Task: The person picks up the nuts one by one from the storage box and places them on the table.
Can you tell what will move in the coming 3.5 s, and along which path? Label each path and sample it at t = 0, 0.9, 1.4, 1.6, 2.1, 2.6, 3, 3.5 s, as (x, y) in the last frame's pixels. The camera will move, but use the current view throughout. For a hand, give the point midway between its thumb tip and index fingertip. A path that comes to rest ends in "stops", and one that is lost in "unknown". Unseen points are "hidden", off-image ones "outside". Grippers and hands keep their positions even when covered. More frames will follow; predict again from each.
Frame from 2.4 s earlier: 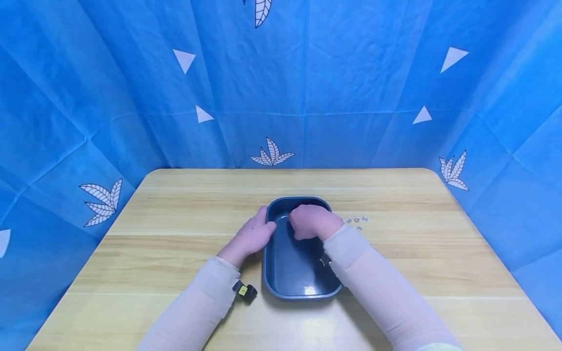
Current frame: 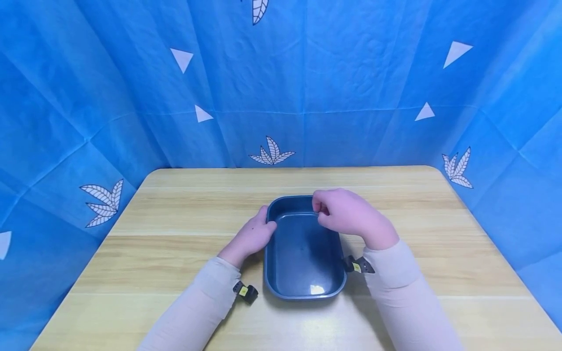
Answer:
small silver metal nut: (318, 214) (355, 208) (371, 208) (371, 210) (369, 217) (367, 221) (366, 225) hidden
right hand: (316, 214) (354, 211) (370, 210) (371, 211) (372, 217) (370, 223) (372, 225) unknown

